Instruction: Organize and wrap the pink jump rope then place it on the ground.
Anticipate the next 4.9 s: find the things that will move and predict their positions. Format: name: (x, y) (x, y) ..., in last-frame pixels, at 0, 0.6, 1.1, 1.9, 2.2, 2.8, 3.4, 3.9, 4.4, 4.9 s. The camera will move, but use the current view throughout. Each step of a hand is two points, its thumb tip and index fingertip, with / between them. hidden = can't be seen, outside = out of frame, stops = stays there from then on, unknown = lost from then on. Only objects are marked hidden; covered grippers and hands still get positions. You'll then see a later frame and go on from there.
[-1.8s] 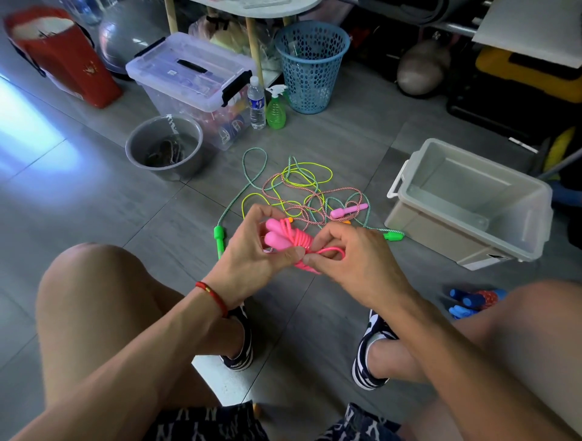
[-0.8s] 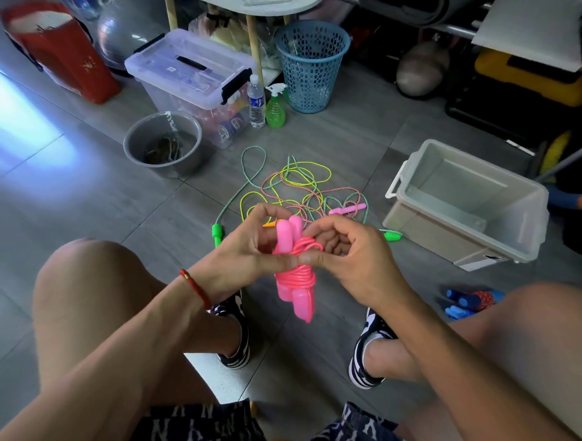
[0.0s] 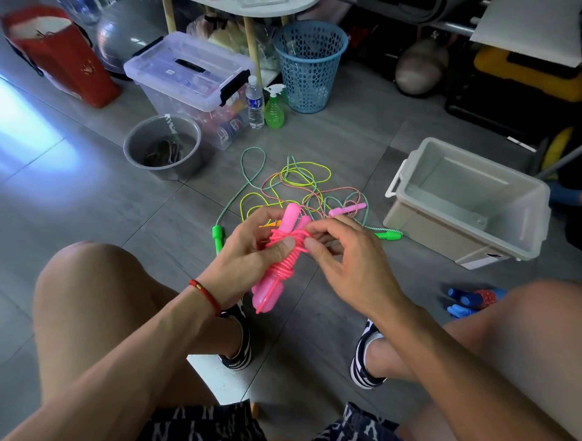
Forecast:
pink jump rope with solid pink cord: (283, 256) (283, 260) (285, 258) (294, 253) (297, 254) (293, 255) (299, 257) (285, 252) (288, 269) (289, 259)
left hand: (293, 239)/(292, 217) (296, 242)/(296, 223) (298, 250)/(298, 227) (315, 259)/(311, 231) (316, 260)/(314, 233) (321, 256)/(312, 242) (316, 255)/(305, 261) (310, 238)/(310, 246) (301, 228)/(309, 228) (303, 223)/(308, 227)
right hand: (308, 240)/(305, 232) (302, 246)/(308, 243) (303, 252)/(315, 253) (319, 235)/(323, 232) (328, 232)/(334, 235) (323, 231)/(331, 235) (331, 242)/(324, 241) (310, 230)/(309, 242) (309, 231)/(304, 227) (317, 217)/(305, 237)

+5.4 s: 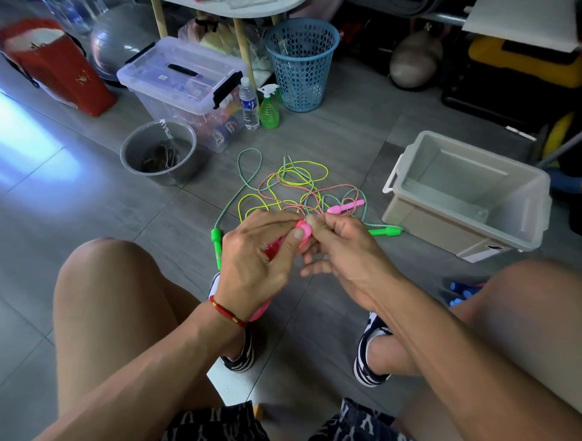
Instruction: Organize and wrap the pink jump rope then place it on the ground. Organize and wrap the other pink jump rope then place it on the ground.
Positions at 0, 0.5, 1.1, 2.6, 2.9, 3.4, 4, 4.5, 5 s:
pink jump rope with solid pink cord: (282, 247) (284, 222) (306, 223) (504, 364) (470, 346) (465, 326) stops
pink jump rope with striped cord: (327, 201) (327, 201) (327, 201) (327, 201) (327, 201) (327, 201) (327, 201) (327, 201) (259, 167)
left hand: (298, 228)/(303, 225) (310, 213)/(294, 195) (326, 242)/(306, 207) (563, 261)/(563, 230) (545, 257)/(552, 241) (553, 260)/(560, 248) (344, 175)/(348, 169) (244, 187)/(247, 172) (240, 193)/(240, 185)
right hand: (306, 217)/(299, 235) (309, 209)/(316, 211) (328, 216)/(342, 213) (503, 362)/(501, 361) (469, 348)/(471, 345) (492, 328)/(504, 344) (469, 164)/(466, 167) (280, 250)/(274, 246) (278, 261)/(270, 257)

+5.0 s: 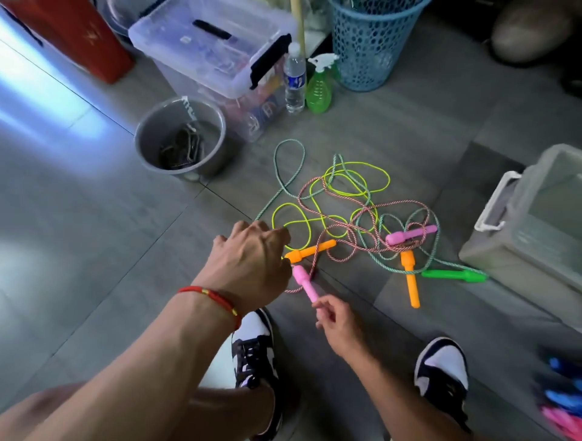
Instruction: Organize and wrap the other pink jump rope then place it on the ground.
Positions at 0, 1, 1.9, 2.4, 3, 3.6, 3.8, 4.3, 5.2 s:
pink jump rope with striped cord: (332, 244) (325, 292) (309, 302) (314, 285) (318, 293) (316, 298) (327, 296) (321, 298) (316, 288)
left hand: (288, 255)/(287, 235) (184, 259)/(199, 282) (300, 339)/(308, 317) (222, 296)/(210, 266) (296, 348)/(300, 341) (302, 347)/(306, 347) (326, 366)/(334, 355) (304, 330)/(305, 324) (276, 312)/(280, 302)
right hand: (322, 313)/(312, 308) (457, 411)/outside (332, 397)/(356, 398) (458, 404)/(474, 420) (349, 376)/(386, 395) (349, 380)/(360, 386) (325, 379)/(352, 381) (370, 388)/(396, 408) (367, 384)/(396, 395)

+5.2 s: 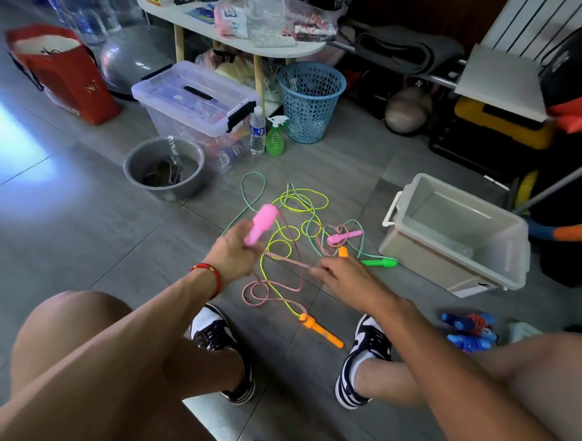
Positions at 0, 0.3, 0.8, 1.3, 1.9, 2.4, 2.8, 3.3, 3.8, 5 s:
pink jump rope with striped cord: (277, 257) (275, 262) (275, 264) (275, 267) (284, 264) (310, 288) (311, 292) (315, 278) (305, 241) (322, 286)
left hand: (254, 242)/(257, 236) (249, 246)/(251, 239) (224, 237)/(223, 226) (245, 249)/(245, 236) (251, 236)/(250, 225) (284, 267)/(289, 263) (313, 297)/(318, 294) (305, 298)/(309, 301) (297, 259)/(310, 261) (289, 295)/(297, 289)
right hand: (310, 269)/(327, 282) (342, 273)/(351, 285) (359, 288)/(372, 297) (346, 294)/(359, 304) (346, 299)/(356, 309) (355, 260)/(346, 265) (333, 239)/(334, 251) (349, 231)/(335, 250) (319, 260)/(305, 268) (334, 248)/(344, 242)

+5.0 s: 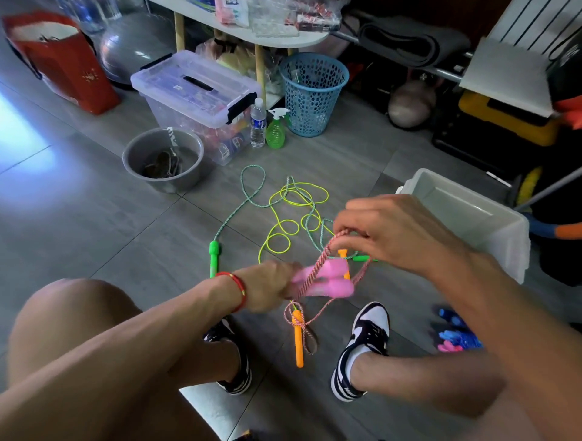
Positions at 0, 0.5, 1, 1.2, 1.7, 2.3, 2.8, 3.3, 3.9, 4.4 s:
pink jump rope with striped cord: (318, 280) (316, 252) (270, 214) (271, 223) (271, 226) (349, 326) (328, 306) (355, 297) (298, 236) (332, 243)
left hand: (286, 288)/(294, 283) (289, 268)/(306, 230) (253, 223)/(253, 212) (252, 232)/(253, 216) (246, 236)/(241, 223) (300, 316)/(322, 294) (292, 284)/(317, 271) (311, 288)/(316, 279) (282, 245)/(277, 219) (290, 262)/(301, 233)
right hand: (331, 242)/(341, 236) (328, 266)/(322, 282) (316, 272)/(318, 305) (320, 278)/(322, 289) (327, 286)/(343, 296) (342, 237)/(344, 225) (336, 214)/(342, 208) (316, 249)/(317, 245) (314, 271)/(316, 294) (318, 241)/(306, 259)

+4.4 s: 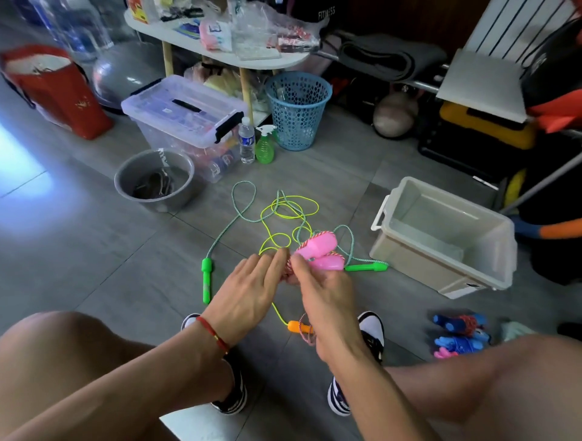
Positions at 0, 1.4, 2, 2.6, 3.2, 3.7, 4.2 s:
pink jump rope with striped cord: (311, 256) (257, 239) (314, 306) (313, 323) (256, 228) (258, 248) (301, 288)
left hand: (272, 277)/(282, 248) (256, 255)/(245, 239) (316, 318)/(298, 301) (304, 337)/(314, 301) (256, 235)/(258, 233) (262, 252)/(255, 238) (307, 303)/(301, 274)
right hand: (296, 255)/(287, 273) (304, 289)/(298, 313) (308, 266)/(313, 259) (336, 275)/(343, 287) (298, 265)/(304, 288) (308, 304)/(295, 273) (302, 257)/(307, 255)

